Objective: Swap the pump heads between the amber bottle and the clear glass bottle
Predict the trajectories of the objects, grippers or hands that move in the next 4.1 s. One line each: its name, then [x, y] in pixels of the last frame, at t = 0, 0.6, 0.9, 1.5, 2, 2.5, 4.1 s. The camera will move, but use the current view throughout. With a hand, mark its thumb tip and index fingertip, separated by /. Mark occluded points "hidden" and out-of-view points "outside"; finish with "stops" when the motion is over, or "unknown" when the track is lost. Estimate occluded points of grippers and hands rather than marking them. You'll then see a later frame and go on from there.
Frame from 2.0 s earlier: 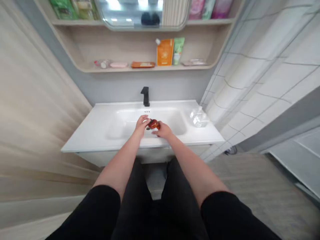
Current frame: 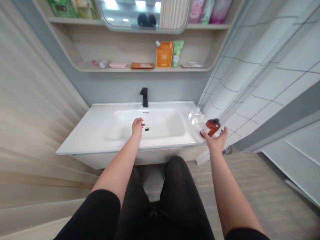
clear glass bottle: [198, 121] [198, 121] [198, 121] [198, 121] [198, 122] [156, 127] [148, 131]
white pump head: hidden hidden hidden [201, 112] hidden hidden [146, 125]
left hand: [143, 119]/[142, 119] [145, 120]/[146, 121] [145, 118]/[144, 124] [142, 115]/[144, 124] [144, 117]/[145, 125] [150, 130]/[153, 119] unknown
right hand: [206, 132]/[221, 129] [161, 133]/[160, 131] [176, 128]/[176, 127] [198, 115]/[201, 113] [194, 116]/[197, 116] [159, 123]/[155, 121] [144, 138]/[148, 127]

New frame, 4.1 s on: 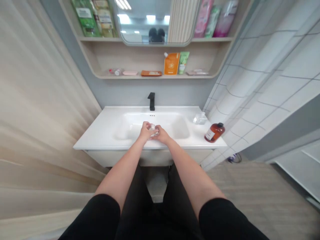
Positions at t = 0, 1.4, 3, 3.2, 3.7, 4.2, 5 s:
clear glass bottle: [154, 133] [154, 132] [153, 132] [153, 132] [152, 131] [130, 130] [102, 132]
white pump head: [152, 127] [152, 127] [100, 129] [103, 129] [105, 128] [105, 128] hidden
right hand: [150, 139]/[154, 129] [149, 140]/[154, 129] [150, 139]/[154, 129] [150, 139]/[154, 129] [149, 140]/[153, 129] [149, 142]/[150, 125] [170, 130]/[168, 127]

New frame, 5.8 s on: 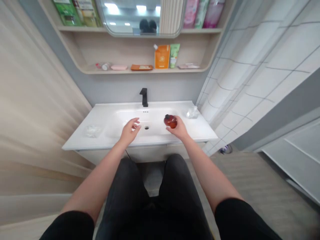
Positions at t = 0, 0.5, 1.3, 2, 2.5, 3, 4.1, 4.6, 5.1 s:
amber bottle: [171, 121] [153, 127] [152, 126] [153, 127] [153, 126] [153, 126] [154, 126] [158, 121] [154, 122]
clear glass bottle: [93, 131] [93, 131] [93, 131] [93, 131] [93, 131] [93, 131] [141, 118] stops
black bottle cap: [167, 117] [148, 126] hidden hidden [67, 144] [77, 138] [80, 137] stops
left hand: [140, 126]/[139, 119] [147, 122]/[146, 128] [147, 124]/[146, 124] [132, 117]/[133, 120] [76, 141]/[70, 144] [85, 134]/[76, 128] [143, 121]/[138, 115] [144, 122]/[139, 114] unknown
right hand: [167, 128]/[172, 117] [155, 132]/[153, 124] [154, 131]/[152, 124] [154, 132]/[153, 124] [154, 132]/[153, 123] [154, 132]/[153, 123] [152, 132]/[154, 122] [154, 125]/[157, 119] [152, 127]/[154, 118]

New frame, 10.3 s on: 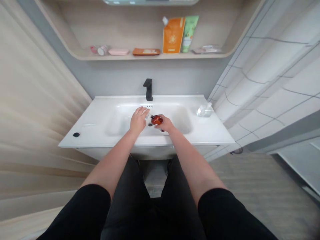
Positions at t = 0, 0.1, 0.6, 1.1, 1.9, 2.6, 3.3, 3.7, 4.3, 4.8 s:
clear glass bottle: [147, 116] [147, 116] [147, 114] [148, 111] [150, 109] [151, 106] hidden hidden [146, 107] [128, 118]
left hand: [142, 120]/[150, 110] [142, 120]/[150, 110] [142, 118]/[151, 108] [143, 116]/[152, 107] [144, 112]/[154, 104] [147, 109]/[157, 103] [152, 106]/[161, 105] [156, 106]/[163, 106] [147, 113]/[146, 102] [132, 122]/[124, 117]
right hand: [155, 127]/[156, 117] [155, 127]/[156, 117] [154, 126]/[156, 116] [154, 125]/[157, 114] [154, 123]/[157, 112] [154, 122]/[159, 111] stops

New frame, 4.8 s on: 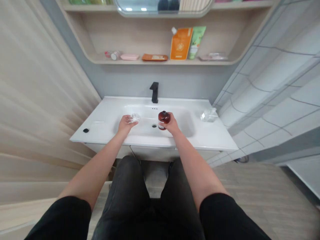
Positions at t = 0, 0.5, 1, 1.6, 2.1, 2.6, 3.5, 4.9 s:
amber bottle: [163, 119] [203, 122] [218, 125] stops
clear glass bottle: [134, 119] [135, 119] [139, 121] [141, 122] [143, 125] [142, 125] [146, 125] [147, 125]
white pump head: [98, 122] [98, 122] [98, 122] [98, 122] [98, 122] [112, 121] [139, 120] [142, 119]
left hand: [137, 122]/[130, 117] [138, 123]/[132, 117] [141, 126]/[135, 118] [142, 128]/[140, 116] [117, 121]/[119, 116] unknown
right hand: [158, 123]/[164, 114] [197, 122]/[207, 116] [213, 122]/[230, 118] [139, 131]/[142, 118] [142, 131]/[146, 125] [141, 128]/[144, 126] [141, 131]/[145, 122] [141, 130]/[145, 121]

